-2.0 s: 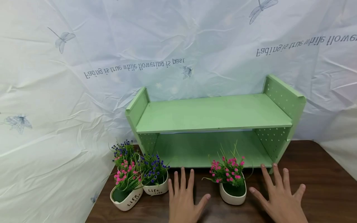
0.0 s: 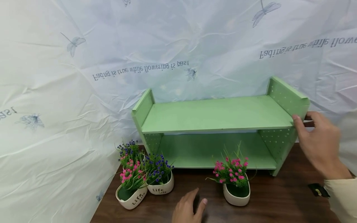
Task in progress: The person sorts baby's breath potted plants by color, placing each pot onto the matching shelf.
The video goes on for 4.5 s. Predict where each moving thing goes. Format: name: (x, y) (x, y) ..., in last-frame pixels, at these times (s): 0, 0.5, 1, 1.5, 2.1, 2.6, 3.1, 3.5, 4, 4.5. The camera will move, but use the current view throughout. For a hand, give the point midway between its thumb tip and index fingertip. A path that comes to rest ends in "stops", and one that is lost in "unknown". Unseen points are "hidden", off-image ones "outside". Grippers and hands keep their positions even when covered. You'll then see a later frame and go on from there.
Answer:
pink baby's breath in white pot: (236, 185) (236, 185) (236, 185) (236, 185) (236, 184) (230, 182) (222, 181) (219, 180) (210, 180) (211, 180)
left hand: (205, 195) (200, 195) (204, 194) (230, 193) (239, 183) (235, 187) (221, 185) (219, 187) (212, 186) (212, 190)

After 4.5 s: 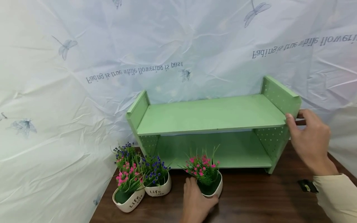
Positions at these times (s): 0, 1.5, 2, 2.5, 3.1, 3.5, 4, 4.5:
pink baby's breath in white pot: (208, 179) (220, 185) (213, 185) (214, 186) (220, 188) stops
left hand: (208, 189) (226, 185) (222, 183) (214, 185) (216, 190) stops
right hand: (296, 115) (295, 115) (296, 115) (295, 116) (295, 116) (294, 117) (293, 123) (292, 131)

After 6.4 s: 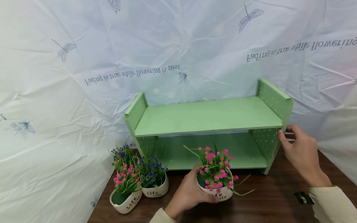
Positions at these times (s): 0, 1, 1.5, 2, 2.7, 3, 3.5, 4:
pink baby's breath in white pot: (216, 178) (217, 134) (216, 113) (218, 105) (218, 100) (218, 100) (218, 100) (221, 99)
left hand: (216, 181) (212, 140) (214, 120) (214, 109) (215, 105) (215, 105) (213, 106) (218, 107)

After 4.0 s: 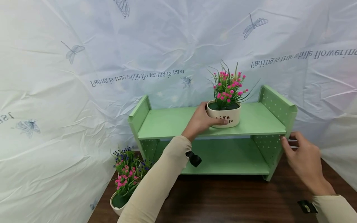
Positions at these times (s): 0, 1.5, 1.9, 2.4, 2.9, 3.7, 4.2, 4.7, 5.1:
pink baby's breath in white pot: (225, 104) (245, 101) (246, 100) (247, 100) (246, 100) (242, 101) stops
left hand: (222, 111) (239, 108) (242, 108) (242, 106) (242, 108) (238, 108) (227, 99) (202, 123) (170, 150)

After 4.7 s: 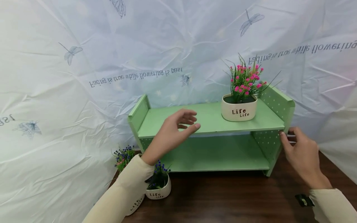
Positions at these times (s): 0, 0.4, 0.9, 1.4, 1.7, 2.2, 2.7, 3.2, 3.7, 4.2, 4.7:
purple baby's breath in white pot: (158, 183) (158, 183) (158, 183) (158, 183) (158, 183) (160, 176) (161, 179) (167, 181) (172, 183) (175, 185) (178, 184)
left hand: (200, 120) (169, 148) (151, 186) (152, 203) (154, 200) (156, 198) (159, 183) (162, 188) (167, 188) (170, 190) (170, 192)

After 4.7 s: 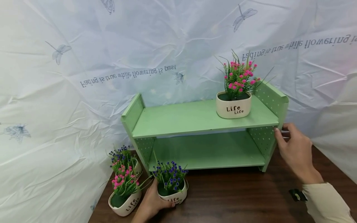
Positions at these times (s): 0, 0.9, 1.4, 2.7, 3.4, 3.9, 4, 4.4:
purple baby's breath in white pot: (171, 186) (179, 176) (185, 167) (213, 148) (221, 146) (226, 145) stops
left hand: (167, 190) (173, 180) (180, 172) (211, 153) (216, 152) (222, 152) (223, 150) (225, 148)

